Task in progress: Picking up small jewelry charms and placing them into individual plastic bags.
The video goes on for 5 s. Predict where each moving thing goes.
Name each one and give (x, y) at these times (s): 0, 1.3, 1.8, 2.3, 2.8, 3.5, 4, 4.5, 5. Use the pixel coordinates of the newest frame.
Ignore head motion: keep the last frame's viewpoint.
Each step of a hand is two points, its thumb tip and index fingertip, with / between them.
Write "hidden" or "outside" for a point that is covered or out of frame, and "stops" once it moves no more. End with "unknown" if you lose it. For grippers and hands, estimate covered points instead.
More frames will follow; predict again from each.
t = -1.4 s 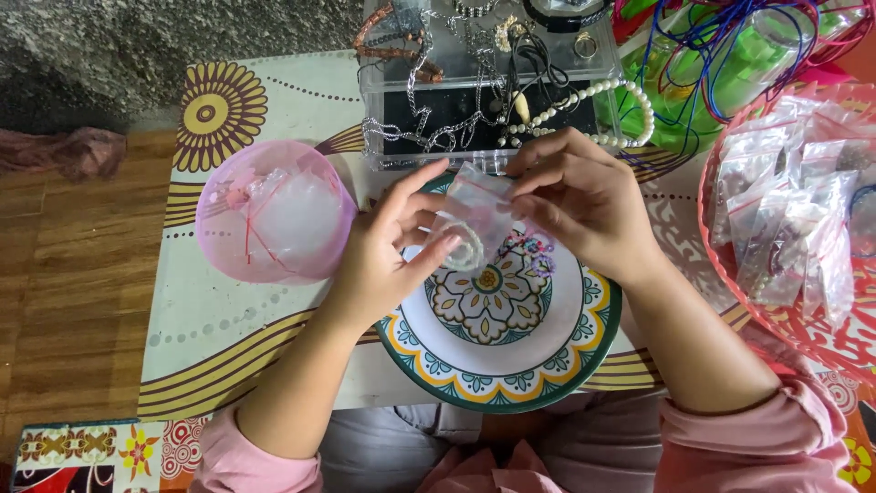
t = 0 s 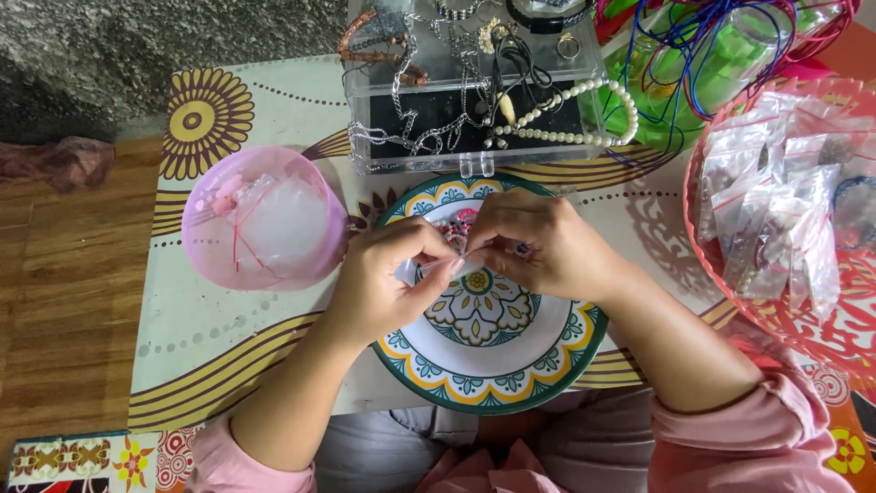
clear zip bag with white bead bracelet: (458, 260) (507, 263) (756, 251) (749, 251) (788, 255) stops
clear zip bag with red seal: hidden hidden hidden hidden hidden hidden hidden (342, 257) (441, 261)
left hand: (461, 260)/(456, 263) (528, 277)/(519, 278) (794, 267)/(808, 267) (777, 236)/(792, 226) (504, 257)/(515, 222) (249, 242)/(234, 197) (218, 234)/(221, 226) (342, 248)/(331, 245) (444, 276)/(430, 271)
right hand: (477, 252)/(467, 247) (592, 263)/(586, 258) outside outside (654, 305)/(664, 280) (279, 243)/(274, 234) (272, 242)/(249, 231) (365, 244)/(343, 221) (446, 254)/(442, 256)

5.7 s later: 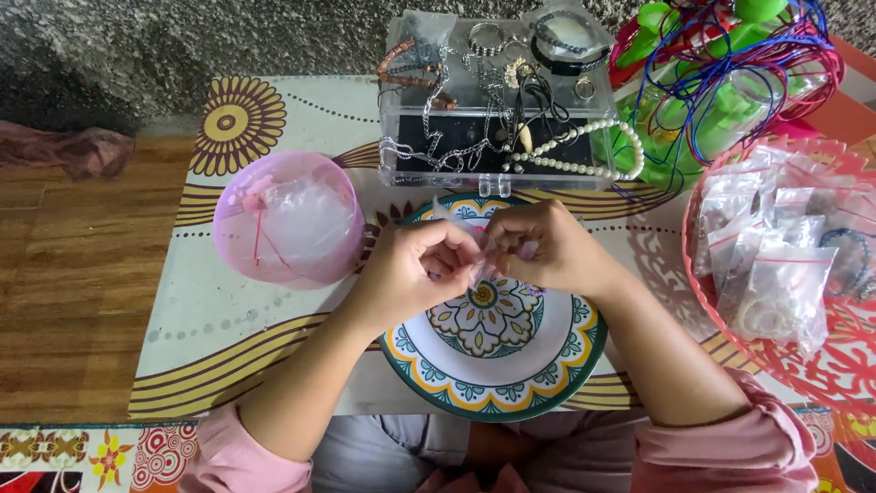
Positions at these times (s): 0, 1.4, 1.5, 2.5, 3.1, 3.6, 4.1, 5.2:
clear zip bag with red seal: (472, 253) (459, 249) (460, 247) (452, 228) (454, 236) (457, 238) (468, 248) (474, 254)
small white bead ring: hidden hidden hidden hidden (501, 272) (495, 269) (519, 223) (497, 247)
left hand: (471, 277)/(479, 262) (488, 268)/(482, 206) (485, 265)/(481, 210) (466, 241)/(466, 182) (475, 251)/(474, 188) (478, 252)/(478, 189) (497, 272)/(493, 196) (501, 279)/(494, 194)
right hand: (499, 262)/(496, 263) (504, 239)/(477, 249) (508, 235)/(485, 250) (503, 262)/(484, 247) (510, 265)/(492, 247) (497, 273)/(492, 263) (527, 214)/(532, 193) (515, 247)/(512, 236)

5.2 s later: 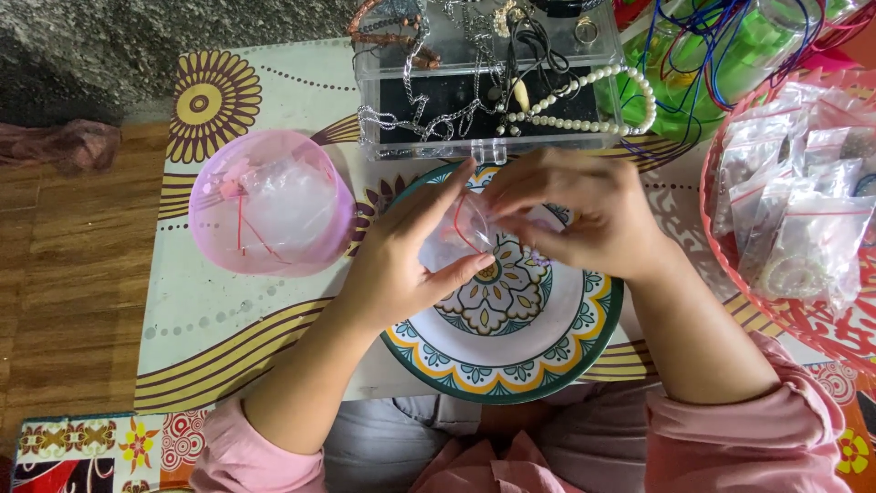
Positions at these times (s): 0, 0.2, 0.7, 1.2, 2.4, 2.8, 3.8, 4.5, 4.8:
clear zip bag with red seal: (456, 233) (445, 226) (446, 226) (443, 216) (457, 221) (467, 231) (457, 241) (456, 246) (466, 229)
small white bead ring: (480, 223) (469, 241) (443, 283) (428, 263) (429, 263) hidden hidden (424, 276) hidden
small pink bead ring: hidden (514, 207) hidden hidden (500, 202) (495, 210) (484, 232) (465, 252) (457, 251)
left hand: (490, 257)/(473, 162) (482, 250)/(452, 155) (466, 231)/(441, 153) (445, 221)/(422, 146) (451, 215)/(437, 162) (464, 232)/(462, 177) (466, 235)/(463, 181) (449, 213)/(448, 180) (455, 218)/(453, 180)
right hand: (502, 222)/(497, 210) (538, 197)/(524, 180) (522, 238)/(496, 225) (532, 229)/(502, 212) (532, 195)/(527, 182) (510, 204)/(505, 188) (503, 234)/(479, 219) (495, 243)/(486, 238) (492, 228)/(490, 240)

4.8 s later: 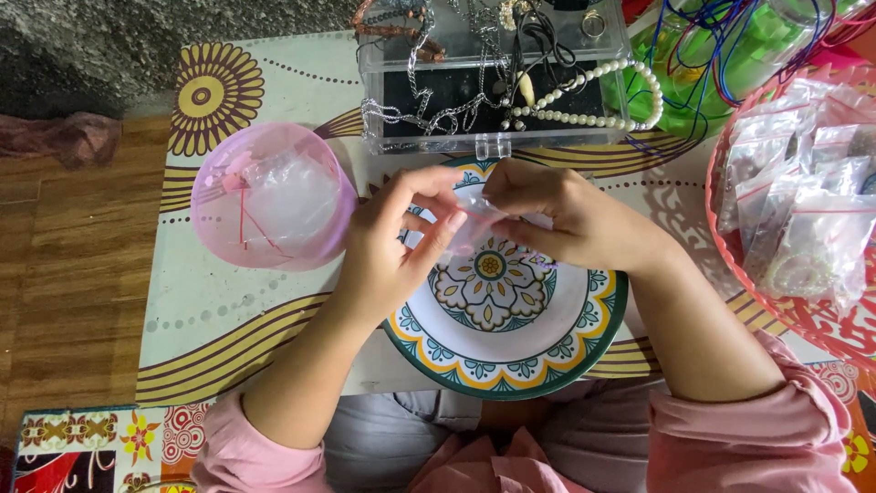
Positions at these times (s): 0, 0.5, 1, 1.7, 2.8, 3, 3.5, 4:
clear zip bag with red seal: (468, 226) (483, 219) (459, 239) (486, 238) (814, 240) (818, 257) stops
small pink bead ring: (463, 248) (497, 243) hidden hidden hidden hidden hidden hidden
left hand: (461, 214)/(460, 175) (482, 244)/(478, 208) (483, 236)/(480, 225) (480, 227)/(461, 234) (823, 271)/(855, 236) (677, 301)/(708, 263) (257, 224)/(257, 191) (244, 210)/(251, 222)
right hand: (498, 225)/(496, 237) (512, 213)/(505, 175) (491, 223)/(490, 222) (513, 224)/(514, 224) outside (723, 291)/(742, 270) (286, 249)/(274, 248) (277, 231)/(256, 232)

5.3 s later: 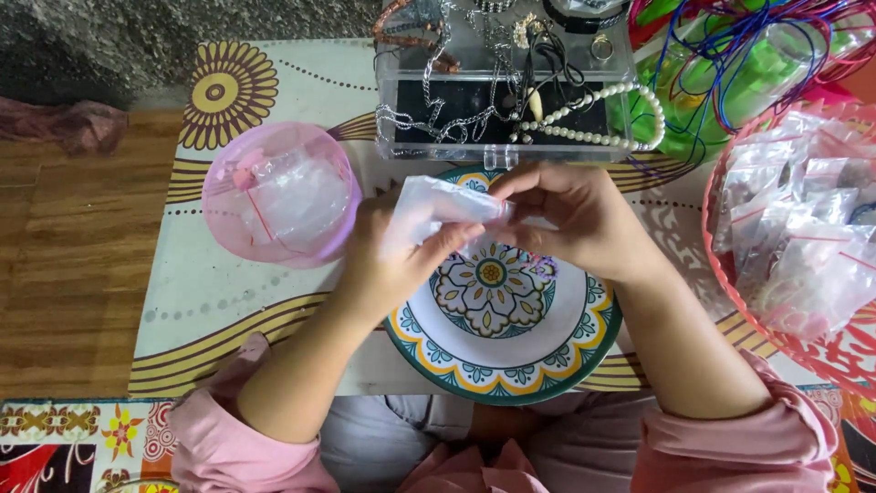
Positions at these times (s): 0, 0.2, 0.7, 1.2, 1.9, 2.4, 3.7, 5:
clear zip bag with red seal: (441, 210) (464, 227) (494, 230) (477, 235) (460, 222) (463, 222) (463, 222) (473, 230)
left hand: (484, 226)/(466, 222) (499, 236)/(473, 228) (533, 297)/(499, 170) (509, 253)/(488, 186) (498, 244)/(479, 180) (500, 243)/(480, 178) (499, 243)/(480, 180) (509, 267)/(493, 196)
right hand: (505, 239)/(494, 205) (505, 245)/(493, 217) (525, 215)/(544, 183) (516, 228)/(485, 231) (557, 243)/(550, 242) (534, 218)/(526, 213) (543, 227)/(541, 221) (544, 229)/(545, 217)

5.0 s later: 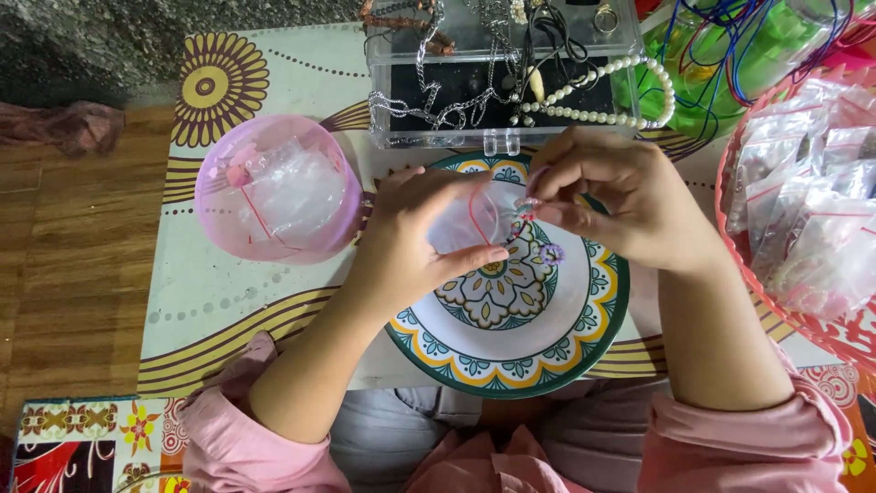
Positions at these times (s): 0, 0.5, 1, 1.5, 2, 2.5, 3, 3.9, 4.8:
clear zip bag with red seal: (465, 220) (470, 227) (471, 227) (469, 242) (483, 179) (506, 174) (491, 201) (473, 231) (480, 240)
small pink and multicolored bead ring: (526, 208) (503, 221) (496, 228) (460, 273) (467, 224) (472, 215) (479, 238) hidden hidden
left hand: (505, 258)/(485, 184) (504, 257)/(489, 186) (500, 256)/(487, 184) (488, 237)/(477, 160) (478, 243)/(469, 215) (477, 221)/(476, 220) (475, 218)/(468, 205) (490, 239)/(486, 227) (484, 230)/(481, 227)
right hand: (540, 217)/(541, 204) (513, 226)/(513, 208) (522, 225)/(511, 198) (514, 229)/(501, 219) (528, 214)/(525, 115) (517, 229)/(503, 203) (520, 208)/(502, 186) (499, 220)/(497, 218) (492, 231)/(493, 227)

